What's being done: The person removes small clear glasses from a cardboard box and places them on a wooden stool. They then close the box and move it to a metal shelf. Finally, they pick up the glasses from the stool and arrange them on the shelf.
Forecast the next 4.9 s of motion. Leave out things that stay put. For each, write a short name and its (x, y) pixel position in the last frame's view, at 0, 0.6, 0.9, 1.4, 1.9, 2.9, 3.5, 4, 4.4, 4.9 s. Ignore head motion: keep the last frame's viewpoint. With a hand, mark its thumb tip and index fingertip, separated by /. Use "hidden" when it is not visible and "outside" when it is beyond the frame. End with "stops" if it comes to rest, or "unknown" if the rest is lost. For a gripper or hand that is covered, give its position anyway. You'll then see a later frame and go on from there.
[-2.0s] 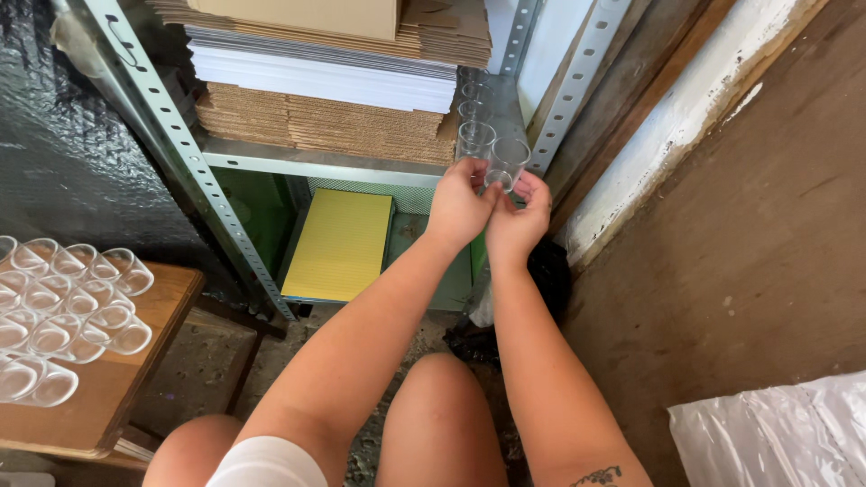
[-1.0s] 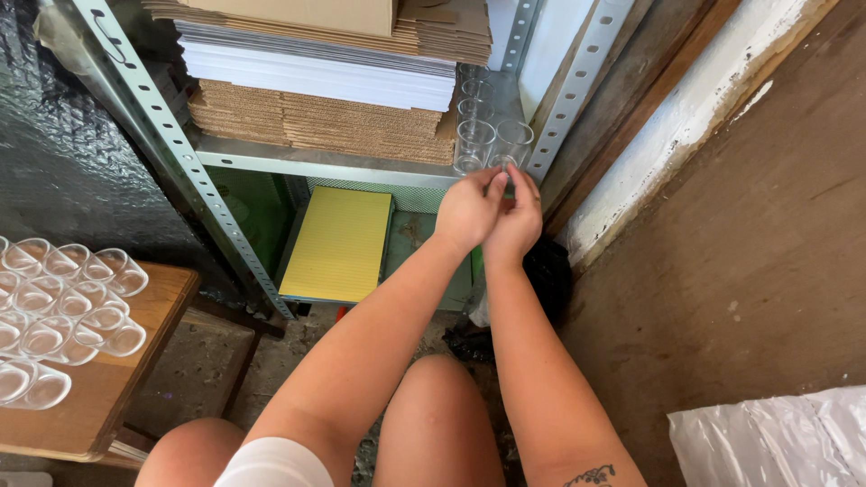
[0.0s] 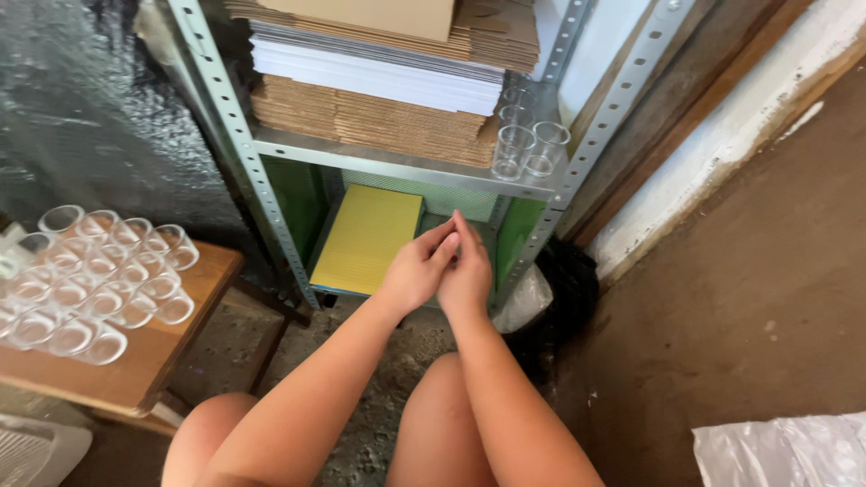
small clear glass: (168, 298) (168, 298) (168, 298) (168, 298) (168, 298) (177, 300) (271, 260) (459, 205) (547, 180) (560, 168)
left hand: (458, 237)/(461, 223) (312, 304)/(316, 298) (259, 333)/(254, 332) (165, 358)/(155, 359) (155, 341)/(147, 334) (176, 331)/(144, 311) (259, 287)/(247, 268) (448, 233)/(439, 208) (527, 204)/(528, 176) (527, 200)/(540, 170)
right hand: (448, 244)/(459, 213) (319, 314)/(312, 292) (260, 342)/(252, 322) (235, 366)/(225, 363) (233, 337)/(222, 333) (180, 324)/(194, 287) (267, 284)/(289, 250) (448, 228)/(475, 204) (533, 202)/(568, 182) (546, 190)/(585, 171)

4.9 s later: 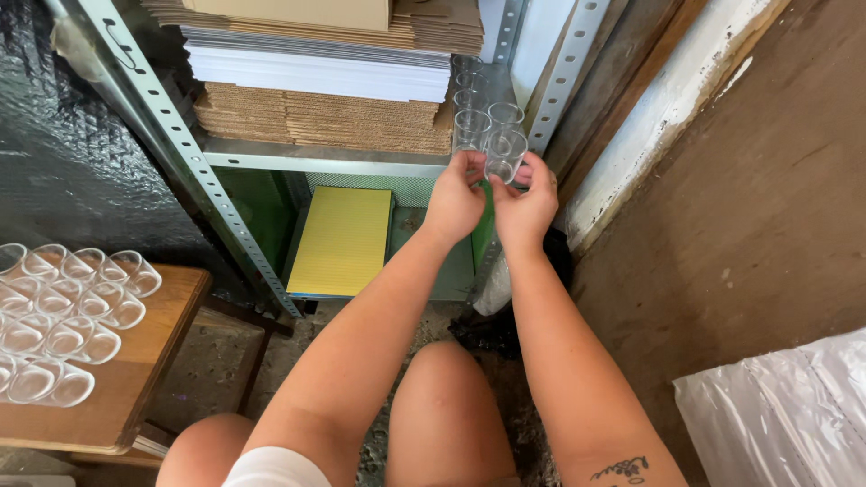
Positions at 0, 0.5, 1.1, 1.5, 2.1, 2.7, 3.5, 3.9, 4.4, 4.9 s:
left hand: (476, 190)/(484, 158) (484, 190)/(486, 155) (484, 190)/(496, 154) (485, 189)/(502, 158) (442, 215)/(453, 193) (310, 319)/(314, 287) (277, 370)/(273, 350) (278, 371)/(277, 356) (272, 370)/(273, 356) (219, 357)/(216, 341)
right hand: (493, 178)/(527, 155) (493, 170)/(513, 169) (501, 169)/(512, 162) (501, 176)/(514, 153) (448, 212)/(448, 201) (318, 309)/(310, 295) (286, 395)/(263, 359) (285, 402)/(261, 367) (271, 393)/(256, 365) (229, 386)/(214, 346)

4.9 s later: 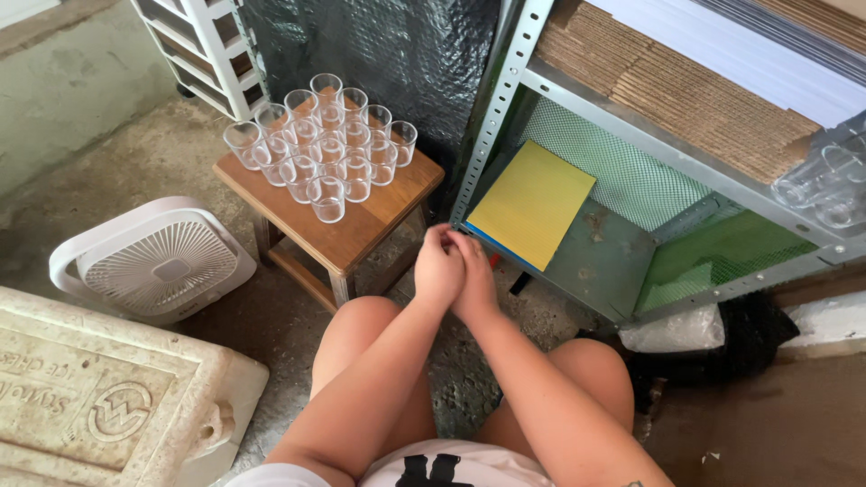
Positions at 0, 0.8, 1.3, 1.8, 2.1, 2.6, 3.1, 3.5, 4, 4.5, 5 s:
small clear glass: (327, 199) (323, 194) (336, 198) (481, 177) (651, 182) (852, 209) (861, 210) outside outside outside outside
left hand: (451, 244)/(450, 229) (315, 210)/(295, 193) (334, 217)/(313, 197) (473, 200)/(458, 172) (638, 201)/(631, 171) (827, 228)/(821, 200) (836, 222)/(828, 203) (840, 220)/(828, 206) (845, 216)/(832, 205) (834, 218)/(846, 208) (833, 227)/(834, 217)
right hand: (441, 270)/(449, 233) (328, 219)/(341, 194) (337, 221)/(351, 197) (472, 200)/(497, 179) (629, 202)/(662, 191) (816, 230)/outside (833, 226)/outside (840, 220)/outside (837, 208)/outside (847, 219)/outside outside

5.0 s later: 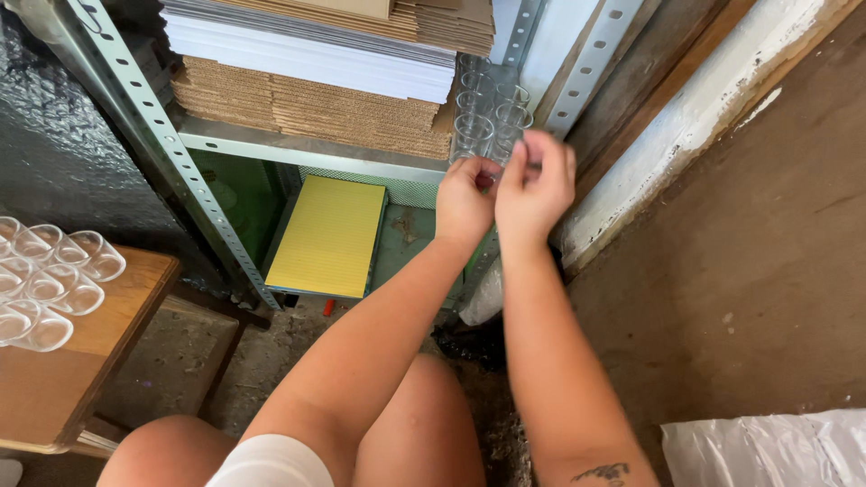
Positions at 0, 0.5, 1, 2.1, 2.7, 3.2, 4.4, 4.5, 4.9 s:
small clear glass: (34, 326) (34, 326) (34, 326) (34, 326) (34, 326) (34, 326) (42, 337) (45, 337) (56, 346)
left hand: (501, 180)/(496, 172) (502, 179)/(487, 173) (500, 173)/(491, 170) (348, 322)/(350, 322) (277, 368)/(287, 351) (163, 396)/(171, 369) (39, 386)/outside (36, 383)/(1, 358) (48, 373)/(13, 363)
right hand: (521, 142)/(526, 133) (510, 80)/(512, 89) (515, 78)/(516, 88) (332, 307)/(341, 286) (257, 357)/(257, 348) (170, 388)/(159, 365) (45, 372)/(58, 329) (50, 368)/(59, 331) (62, 368)/(73, 335)

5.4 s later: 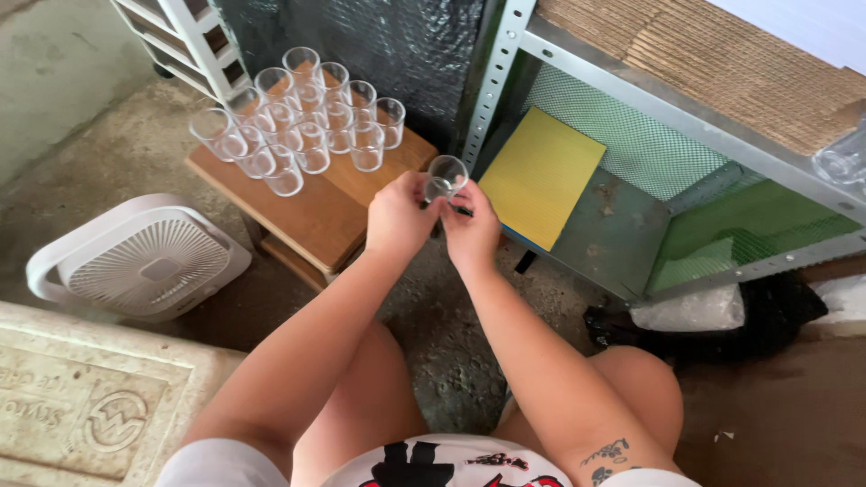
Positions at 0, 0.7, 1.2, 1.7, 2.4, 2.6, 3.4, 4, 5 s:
small clear glass: (445, 179) (515, 184) (507, 181) stops
left hand: (447, 202)/(430, 185) (514, 195)/(502, 179) (506, 199)/(495, 179) (503, 200)/(488, 179) (496, 204)/(488, 191) (496, 212)/(494, 207) (438, 183)/(448, 162) (371, 175)/(363, 164) (374, 178)/(357, 150)
right hand: (440, 199)/(460, 177) (513, 197)/(530, 184) (513, 204)/(522, 183) (509, 201)/(516, 179) (504, 203)/(514, 190) (499, 212)/(498, 204) (446, 176)/(450, 159) (388, 176)/(401, 153) (380, 170)/(394, 144)

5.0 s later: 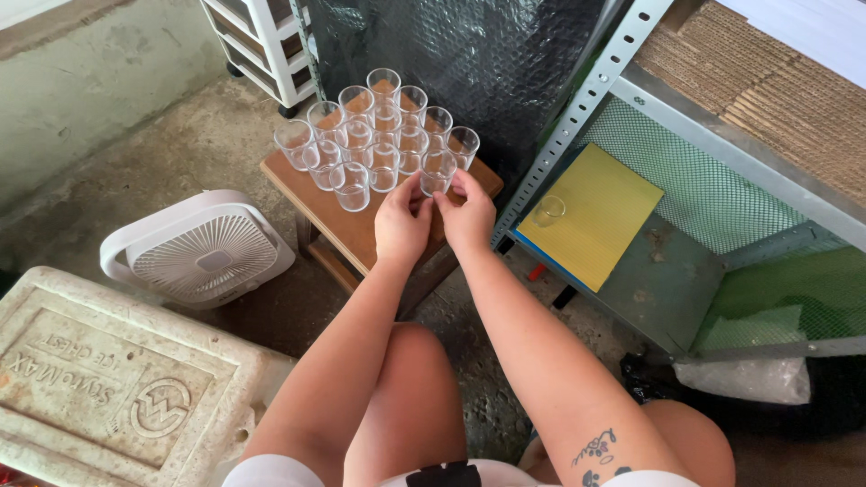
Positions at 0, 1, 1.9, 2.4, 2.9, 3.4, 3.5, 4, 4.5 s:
small clear glass: (437, 172) (501, 180) (581, 236) (578, 229) (577, 227) stops
left hand: (432, 202)/(419, 173) (499, 201)/(484, 173) (574, 248)/(563, 237) (577, 240)/(566, 231) (575, 236)/(561, 228) (576, 238)/(560, 226) (574, 238)/(558, 227) (585, 242)/(584, 239) (539, 228)/(547, 218)
right hand: (436, 193)/(454, 170) (495, 201)/(518, 183) (574, 246)/(597, 239) (571, 241)/(592, 231) (570, 236)/(586, 227) (572, 239)/(591, 230) (573, 241)/(594, 233) (584, 248)/(589, 231) (534, 224)/(541, 209)

